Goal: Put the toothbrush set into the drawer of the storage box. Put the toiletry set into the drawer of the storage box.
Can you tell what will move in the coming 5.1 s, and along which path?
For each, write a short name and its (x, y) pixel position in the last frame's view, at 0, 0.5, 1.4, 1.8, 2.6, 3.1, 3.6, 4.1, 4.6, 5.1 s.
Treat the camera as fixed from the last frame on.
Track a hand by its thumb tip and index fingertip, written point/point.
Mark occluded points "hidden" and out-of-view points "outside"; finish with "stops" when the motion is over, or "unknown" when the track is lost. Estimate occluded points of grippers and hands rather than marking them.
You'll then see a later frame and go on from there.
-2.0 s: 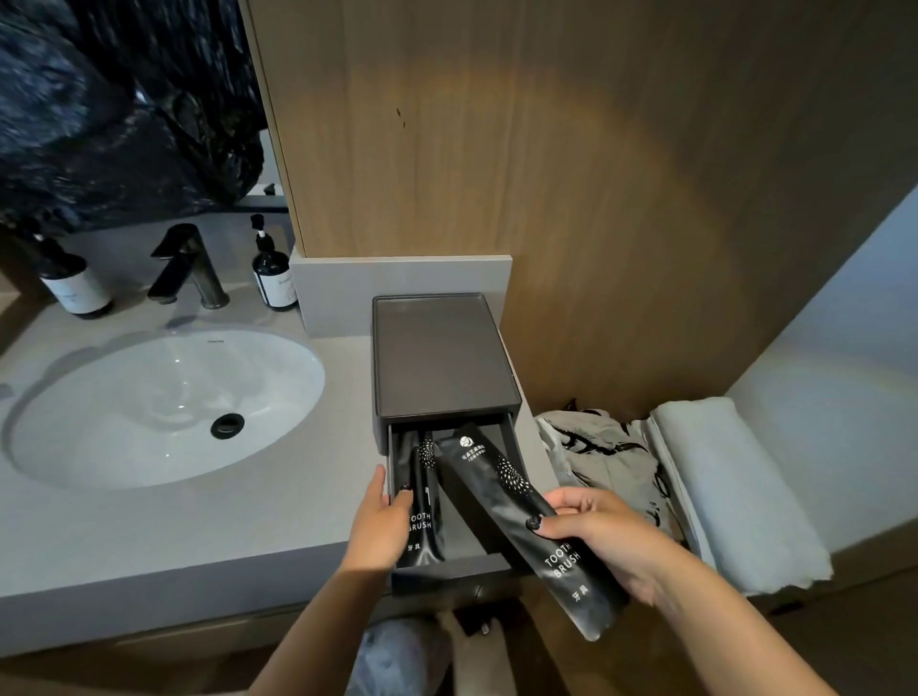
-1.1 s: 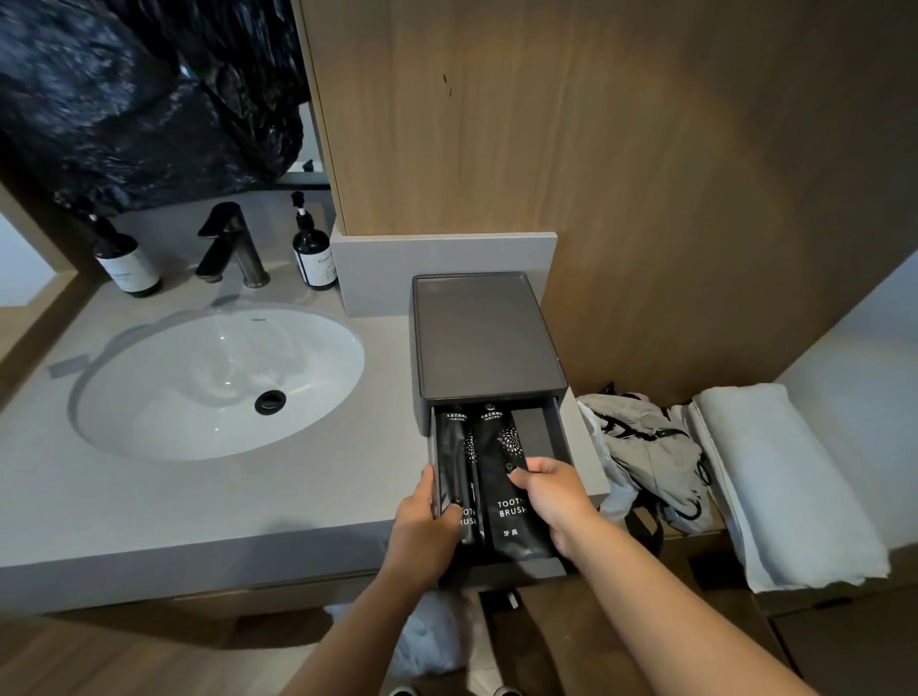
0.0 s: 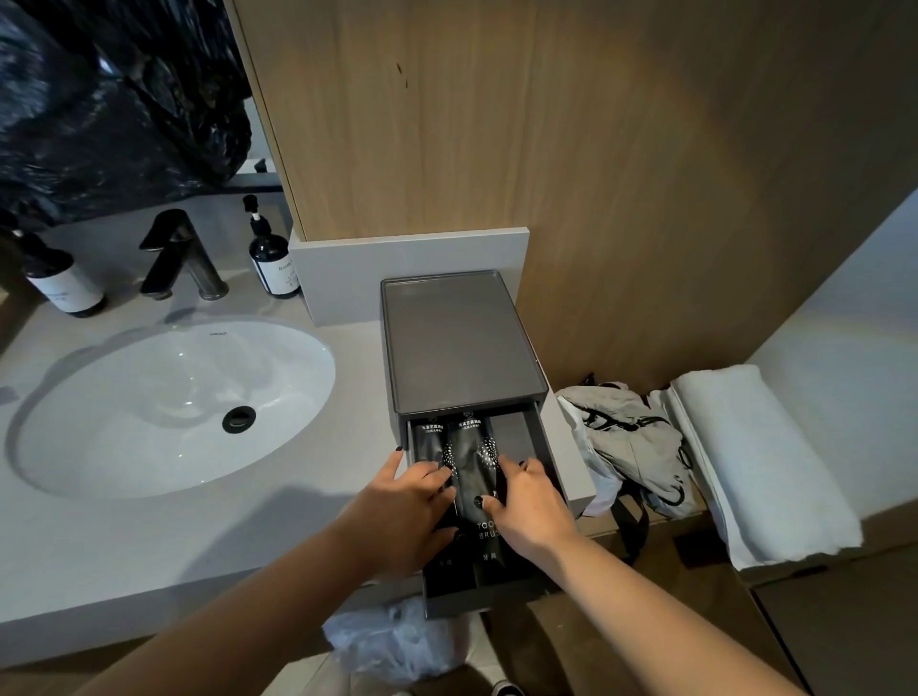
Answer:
black toothbrush packet: (475, 488) (482, 489) (504, 523) hidden hidden hidden hidden hidden hidden hidden
black toothbrush packet: (435, 481) (439, 483) (459, 531) hidden hidden hidden hidden hidden hidden hidden
left hand: (441, 544)/(429, 519) (446, 521)/(437, 499) (344, 490)/(302, 436) (125, 545)/(85, 491) outside outside outside outside outside outside
right hand: (482, 491)/(498, 452) (488, 500)/(490, 460) (401, 450)/(385, 395) (220, 505)/(220, 427) outside outside outside outside outside outside

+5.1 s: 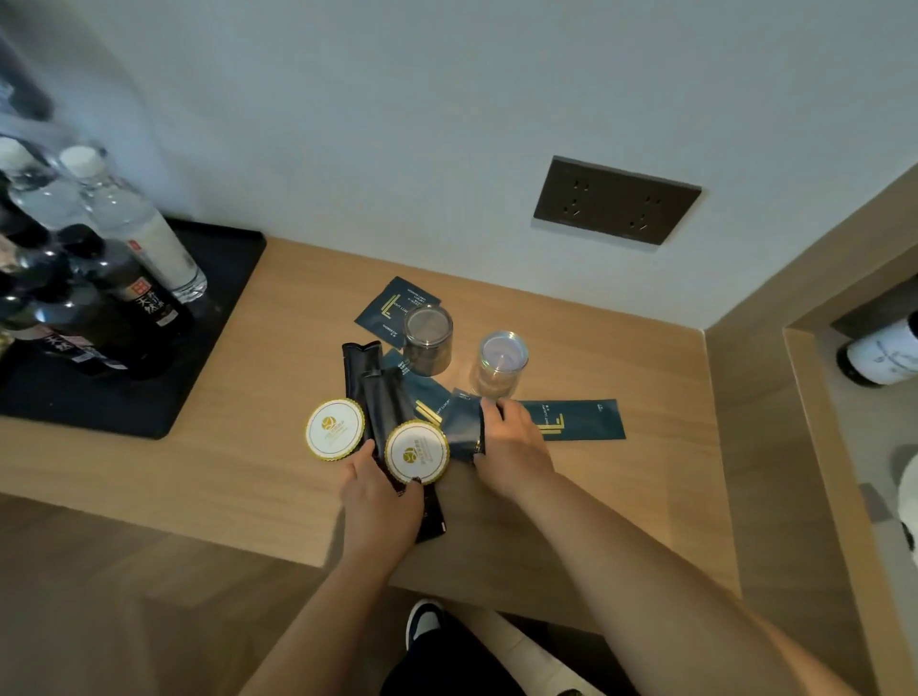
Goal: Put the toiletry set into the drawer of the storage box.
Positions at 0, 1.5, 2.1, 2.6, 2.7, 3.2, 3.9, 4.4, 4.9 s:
square teal sachet: (462, 423) (506, 371) (432, 386) (427, 386) (424, 387) (477, 365) (854, 595) outside outside
long teal packet: (559, 420) (559, 420) (518, 421) (535, 436) (535, 437) (584, 408) (898, 609) outside outside
left hand: (413, 482)/(368, 442) (484, 369)/(495, 345) (412, 380)/(393, 361) (423, 394)/(388, 356) (418, 394)/(386, 363) (460, 368)/(435, 350) (865, 575)/(916, 617) outside outside
right hand: (478, 451)/(486, 395) (550, 401)/(565, 367) (571, 420)/(570, 393) (571, 438)/(565, 411) (571, 440)/(566, 422) (607, 442)/(600, 446) outside outside unknown

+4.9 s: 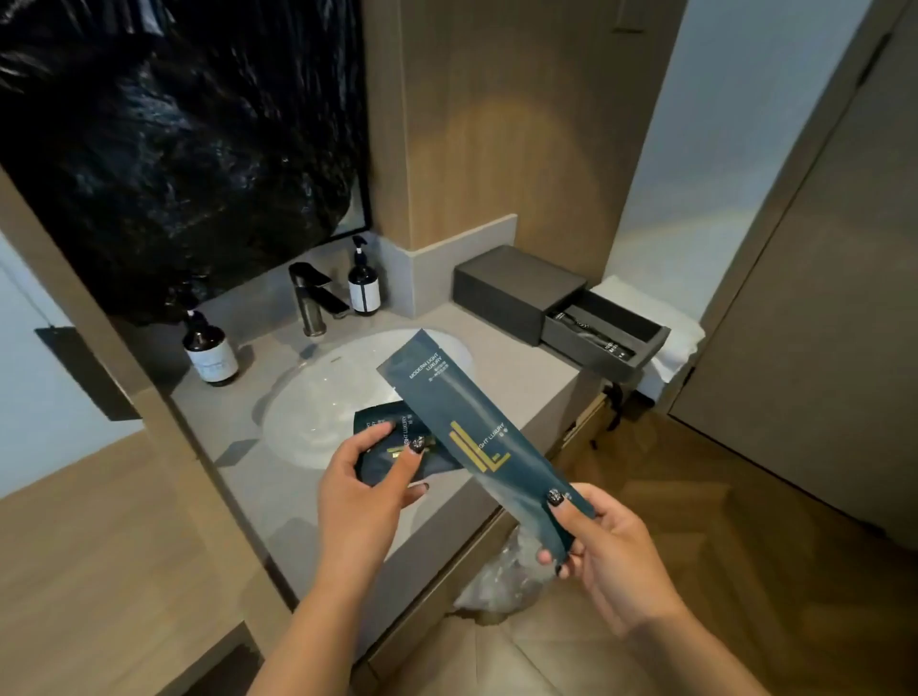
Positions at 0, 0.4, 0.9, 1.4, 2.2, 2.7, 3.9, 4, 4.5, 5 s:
square teal sachet: (402, 442) (428, 314) (492, 264) (625, 255) (635, 252) (627, 251) (643, 259) (640, 259) (626, 267) (634, 264)
long teal packet: (483, 442) (493, 336) (548, 289) (657, 287) (634, 284) (626, 294) (656, 273) stops
left hand: (410, 449)/(394, 423) (422, 347)/(403, 336) (472, 297)/(469, 290) (568, 295)/(565, 290) (569, 297)/(562, 295) (562, 301)/(556, 298) (591, 320)/(578, 319) (588, 319)/(572, 319) (582, 316)/(564, 320) (581, 315)/(559, 318)
right hand: (547, 501)/(537, 503) (542, 383)/(532, 387) (585, 335)/(574, 336) (688, 318)/(676, 319) (644, 315)/(641, 310) (643, 333)/(629, 312) (621, 310)/(614, 311) (621, 310)/(611, 306) (639, 307)/(625, 299) (647, 312)/(632, 305)

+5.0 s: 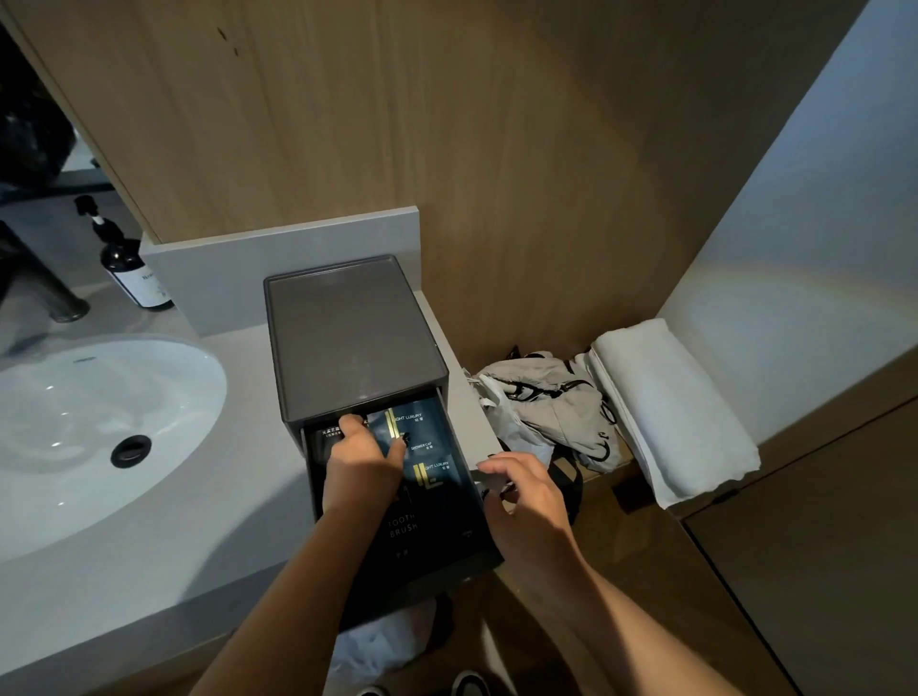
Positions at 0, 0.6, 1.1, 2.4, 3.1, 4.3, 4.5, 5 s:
gray storage box drawer: (409, 509) (408, 506) (405, 501) (390, 466) (387, 423) (396, 491) (400, 497) (399, 514)
left hand: (398, 438)/(363, 427) (399, 468)/(398, 429) (369, 507)/(356, 458) (372, 524)/(296, 469) (349, 440)/(296, 378) (329, 439)/(319, 392) (340, 448)/(319, 394) (296, 481)/(257, 428)
right hand: (498, 491)/(478, 465) (473, 500)/(466, 465) (470, 516)/(465, 501) (474, 471)/(459, 465) (446, 405)/(430, 418) (466, 535)/(463, 519) (473, 546)/(472, 526) (405, 481)/(409, 409)

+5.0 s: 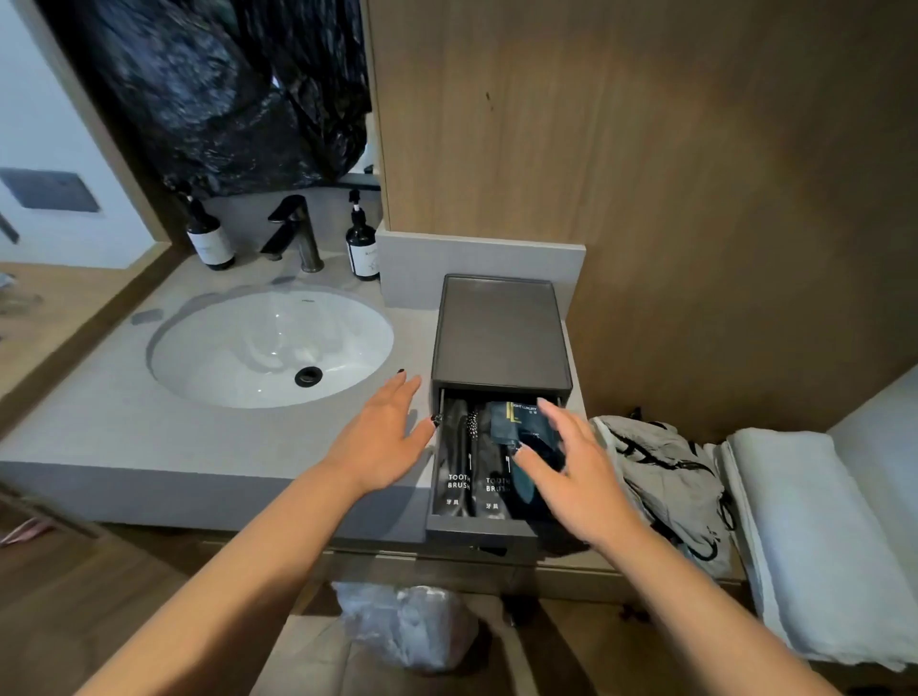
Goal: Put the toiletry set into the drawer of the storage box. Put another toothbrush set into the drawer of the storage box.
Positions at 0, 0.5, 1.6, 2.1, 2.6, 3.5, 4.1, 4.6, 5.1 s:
left hand: (432, 414)/(417, 369) (233, 416)/(228, 366) outside outside outside outside outside outside outside
right hand: (516, 442)/(535, 391) (295, 425)/(328, 370) outside/(12, 308) outside outside outside outside outside outside

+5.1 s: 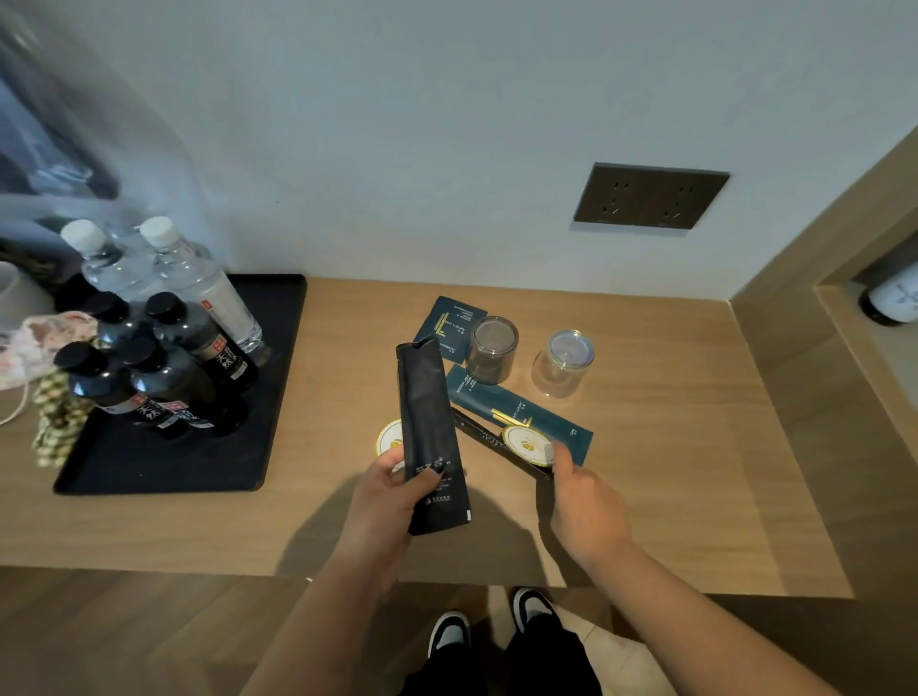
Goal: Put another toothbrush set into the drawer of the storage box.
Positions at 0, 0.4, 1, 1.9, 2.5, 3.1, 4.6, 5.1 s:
black toothbrush packet: (432, 436) (464, 399) (660, 379) outside outside outside outside outside
black toothbrush packet: (502, 446) (555, 444) (805, 411) hidden outside outside outside outside
left hand: (436, 472)/(431, 447) (476, 450)/(467, 407) (705, 489)/(701, 410) unknown
right hand: (565, 496)/(556, 435) (599, 481)/(580, 452) (818, 551)/(821, 485) unknown

